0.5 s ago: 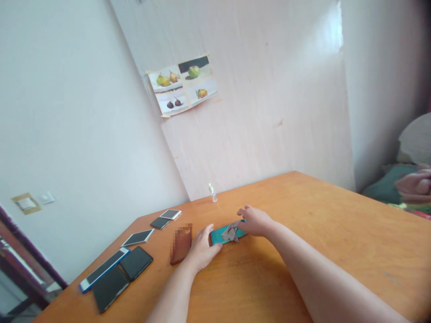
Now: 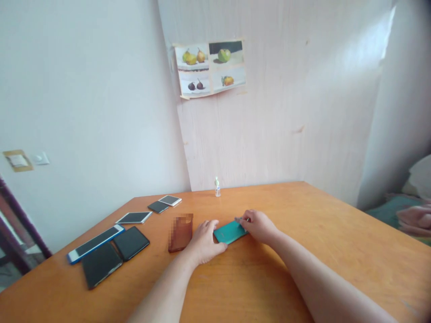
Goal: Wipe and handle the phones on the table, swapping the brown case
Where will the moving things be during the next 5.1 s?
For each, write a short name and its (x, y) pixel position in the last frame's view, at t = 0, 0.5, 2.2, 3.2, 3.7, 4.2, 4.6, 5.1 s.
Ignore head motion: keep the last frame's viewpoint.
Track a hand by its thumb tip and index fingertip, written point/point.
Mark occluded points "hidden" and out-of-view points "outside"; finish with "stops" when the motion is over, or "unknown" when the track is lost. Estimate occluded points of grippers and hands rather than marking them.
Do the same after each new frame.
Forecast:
small gray wiping cloth: (241, 220) (244, 222) (241, 244) (236, 241) (237, 240) (239, 237) (243, 234) (245, 233)
left hand: (225, 246)/(220, 223) (228, 248)/(222, 223) (234, 252)/(226, 240) (235, 253)/(226, 243) (237, 255)/(227, 242) stops
right hand: (239, 220)/(243, 225) (245, 225)/(244, 230) (242, 242)/(244, 245) (238, 241)/(236, 243) (237, 238)/(236, 241) (239, 234)/(236, 236) (243, 231)/(238, 232) (245, 230)/(241, 231)

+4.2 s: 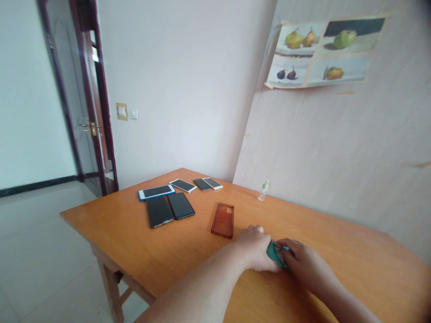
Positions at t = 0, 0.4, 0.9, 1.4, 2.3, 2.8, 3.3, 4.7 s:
teal smartphone: (279, 252) (280, 252) (283, 253) (280, 252) (289, 253) (291, 253) (289, 246) (303, 245)
small gray wiping cloth: (280, 253) (286, 252) (289, 252) (283, 246) (306, 247) (301, 244) (304, 237) hidden
left hand: (283, 273)/(270, 251) (280, 272)/(270, 250) (279, 270)/(272, 249) (278, 269)/(271, 250) (278, 261)/(266, 245) (282, 264)/(269, 244) (273, 256)/(268, 234) (284, 244)/(277, 243)
right hand: (284, 250)/(278, 250) (291, 250)/(282, 247) (294, 250)/(286, 248) (285, 246)/(281, 247) (304, 240)/(303, 247) (306, 238)/(302, 243) (309, 234)/(303, 236) (293, 231)/(288, 238)

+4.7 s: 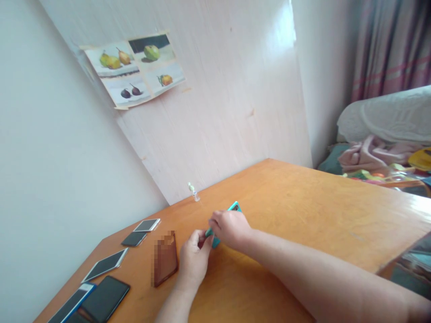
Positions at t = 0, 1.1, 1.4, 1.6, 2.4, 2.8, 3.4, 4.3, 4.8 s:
teal smartphone: (225, 223) (225, 225) (225, 226) (221, 231) (221, 231) (231, 216) (231, 215) (222, 227) (224, 226)
right hand: (212, 220)/(216, 225) (212, 221)/(215, 226) (231, 198)/(234, 203) (219, 213)/(222, 218) (222, 210)/(225, 215) (211, 223)/(215, 228) (210, 224)/(213, 229) (227, 202)/(230, 206) (233, 197)/(234, 202)

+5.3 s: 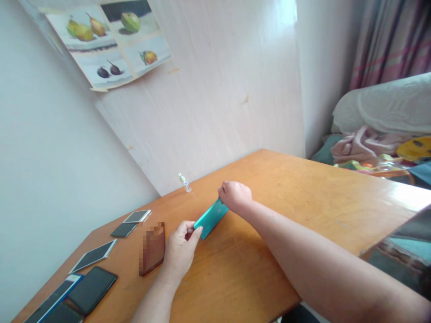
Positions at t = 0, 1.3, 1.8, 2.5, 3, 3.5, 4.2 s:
right hand: (221, 189)/(223, 194) (212, 197)/(216, 202) (214, 194)/(218, 200) (200, 210)/(206, 216) (202, 208)/(208, 213) (215, 195)/(218, 201) (200, 211)/(205, 216)

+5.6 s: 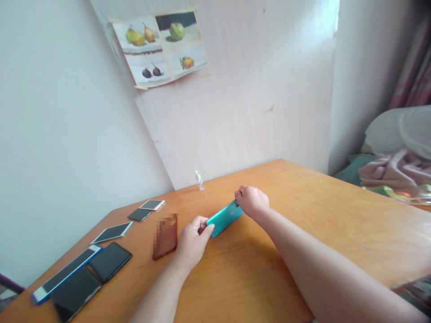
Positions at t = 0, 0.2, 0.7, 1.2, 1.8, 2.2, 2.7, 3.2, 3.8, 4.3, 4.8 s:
teal smartphone: (226, 217) (221, 221) (221, 221) (223, 220) (224, 218) (225, 218) (225, 217) (223, 220) (223, 223) (234, 233) (237, 269)
small gray wiping cloth: (238, 200) hidden hidden hidden hidden hidden (236, 200) (237, 202) (236, 208) (245, 207) (265, 237)
left hand: (214, 226)/(213, 226) (214, 226)/(213, 228) (214, 226)/(213, 228) (214, 226)/(213, 227) (214, 227)/(213, 229) (214, 227)/(213, 228) (213, 225)/(211, 227) (208, 225)/(207, 219) (221, 238)/(211, 223) (232, 256)/(217, 242) (234, 304)/(212, 263)
right hand: (237, 192)/(239, 199) (217, 207)/(221, 213) (224, 201)/(228, 208) (229, 197)/(232, 203) (217, 208)/(221, 215) (234, 193)/(237, 201) (235, 192)/(238, 200) (236, 198)/(238, 206) (236, 206)/(240, 212) (242, 202)/(245, 211) (265, 237)/(263, 237)

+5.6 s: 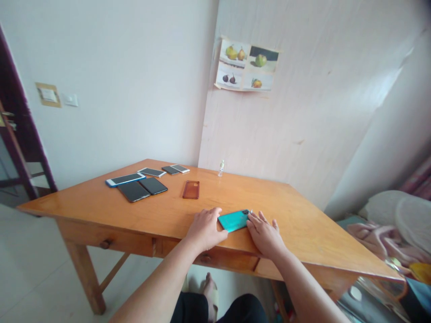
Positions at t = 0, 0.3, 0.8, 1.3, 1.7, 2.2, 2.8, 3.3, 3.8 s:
small gray wiping cloth: (250, 214) (229, 221) (235, 215) (221, 217) (220, 217) (232, 221) (254, 220) stops
left hand: (225, 231)/(223, 213) (224, 231)/(222, 211) (223, 232)/(221, 211) (224, 230)/(220, 204) (224, 230)/(220, 203) (224, 232)/(222, 209) (224, 233)/(223, 211) (221, 233)/(224, 214) (221, 232)/(224, 218)
right hand: (247, 224)/(245, 217) (231, 230)/(226, 221) (233, 222)/(230, 216) (224, 220)/(219, 217) (222, 221)/(217, 217) (234, 228)/(229, 221) (251, 225)/(248, 220) (248, 229)/(244, 223) (248, 225)/(246, 221)

